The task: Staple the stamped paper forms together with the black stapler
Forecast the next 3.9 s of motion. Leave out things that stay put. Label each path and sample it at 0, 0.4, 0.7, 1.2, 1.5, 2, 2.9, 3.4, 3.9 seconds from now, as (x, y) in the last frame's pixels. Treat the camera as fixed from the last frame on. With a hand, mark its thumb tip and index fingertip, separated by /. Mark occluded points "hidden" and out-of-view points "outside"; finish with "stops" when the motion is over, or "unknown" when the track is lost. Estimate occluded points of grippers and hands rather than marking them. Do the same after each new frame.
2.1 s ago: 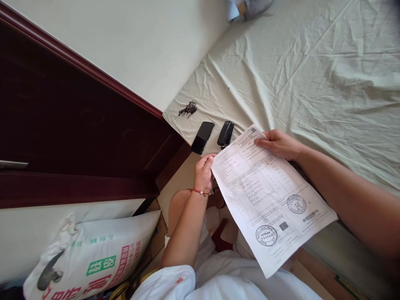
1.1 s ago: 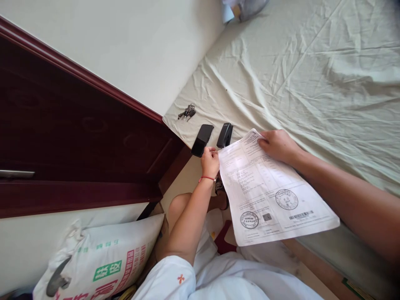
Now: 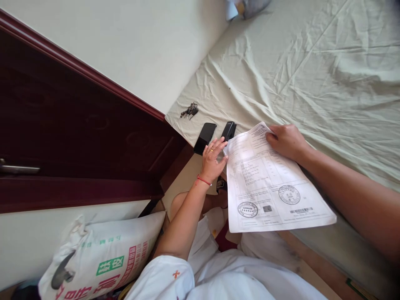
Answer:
stack of stamped paper forms: (266, 179) (263, 180) (264, 184) (262, 187) (262, 188) (262, 185) (261, 187) (264, 188) (267, 191)
left hand: (226, 156)/(229, 144) (230, 155)/(224, 138) (228, 156)/(226, 139) (221, 157)/(225, 148) (239, 177)/(242, 167) (231, 165)/(229, 154) (230, 160)/(223, 140) (231, 159)/(228, 142) (231, 160)/(228, 143)
right hand: (270, 135)/(271, 142) (269, 137)/(269, 143) (269, 140)/(271, 147) (268, 147)/(270, 149) (268, 146)/(270, 149) (268, 145)/(270, 148) (269, 146)/(271, 150) (271, 146)/(272, 150) (273, 147)/(274, 152)

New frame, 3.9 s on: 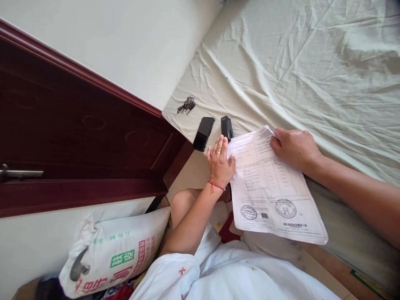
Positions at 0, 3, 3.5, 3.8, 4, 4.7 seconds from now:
stack of stamped paper forms: (269, 185) (258, 164) (266, 176) (269, 186) (270, 189) (267, 199)
right hand: (275, 139)/(276, 144) (273, 146)/(269, 145) (272, 147)/(270, 149) (274, 148)/(270, 150) (275, 149)/(270, 149) (268, 151)/(276, 158)

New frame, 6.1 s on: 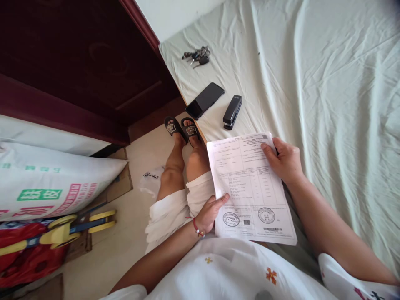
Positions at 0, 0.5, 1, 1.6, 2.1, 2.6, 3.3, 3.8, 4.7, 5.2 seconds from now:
stack of stamped paper forms: (248, 187) (249, 188) (250, 187) (248, 183) (248, 183) (248, 183) (247, 185) (263, 185) (262, 183) (253, 185)
left hand: (231, 195)/(236, 193) (231, 193)/(236, 190) (232, 196)/(237, 192) (220, 184)/(223, 181) (224, 186)/(228, 183) (226, 187)/(229, 182) (226, 184)/(230, 181) (229, 185)/(231, 181) (221, 181)/(226, 179) (229, 181)/(232, 181)
right hand: (264, 145)/(279, 155) (263, 147)/(275, 156) (264, 147)/(275, 156) (266, 144)/(270, 150) (271, 141)/(285, 152) (273, 151)/(277, 152) unknown

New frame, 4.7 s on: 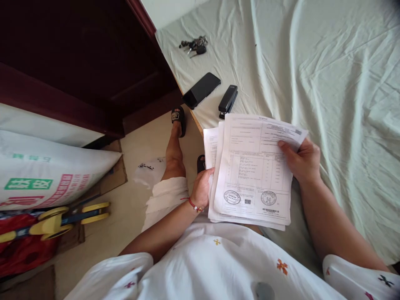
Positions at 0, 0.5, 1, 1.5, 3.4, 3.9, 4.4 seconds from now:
stack of stamped paper forms: (253, 169) (245, 170) (247, 172) (255, 171) (257, 167) (254, 169) (253, 168)
left hand: (215, 167)/(219, 167) (222, 166)/(225, 167) (224, 167)/(226, 168) (217, 165)/(223, 168) (224, 171)/(229, 171) (216, 167)/(226, 167) (218, 168)/(226, 168)

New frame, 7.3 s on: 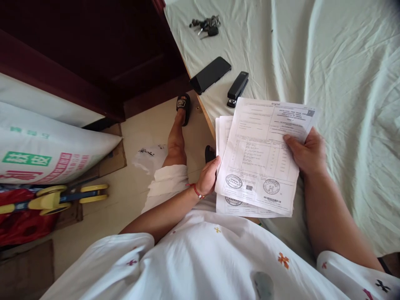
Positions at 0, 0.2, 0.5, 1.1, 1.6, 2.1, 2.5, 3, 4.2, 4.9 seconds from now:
stack of stamped paper forms: (259, 156) (258, 157) (258, 156) (257, 156) (258, 155) (256, 161) (250, 163) (255, 163) stops
left hand: (220, 156)/(230, 158) (221, 155)/(231, 159) (221, 155)/(232, 158) (222, 155)/(232, 158) (220, 154)/(229, 159) (221, 154)/(228, 160) (221, 154)/(228, 158) (220, 155)/(228, 158) (230, 162)/(236, 157) (228, 160)/(236, 157)
right hand: (284, 136)/(288, 124) (282, 137)/(284, 126) (283, 136)/(285, 125) (282, 135)/(285, 129) (291, 131)/(292, 131) (320, 126)/(317, 129) (317, 126)/(310, 129) (282, 135)/(288, 126) (282, 136)/(284, 127) (281, 136)/(283, 128)

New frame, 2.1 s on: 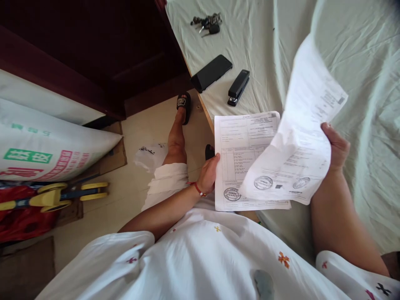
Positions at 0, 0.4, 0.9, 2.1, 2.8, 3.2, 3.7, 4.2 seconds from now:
stack of stamped paper forms: (256, 160) (250, 161) (256, 161) (253, 161) (254, 160) (255, 159) (253, 160) (245, 152)
left hand: (221, 152)/(228, 158) (221, 152)/(228, 157) (221, 153)/(229, 157) (231, 160)/(236, 155) (229, 158)/(237, 155) (230, 159)/(236, 156) (228, 158)/(235, 155) (220, 156)/(229, 153)
right hand: (321, 125)/(318, 128) (318, 125)/(311, 128) (282, 134)/(288, 125) (282, 135)/(285, 126) (282, 135)/(284, 127) (285, 134)/(287, 126) (280, 137)/(287, 121) (283, 132)/(292, 119)

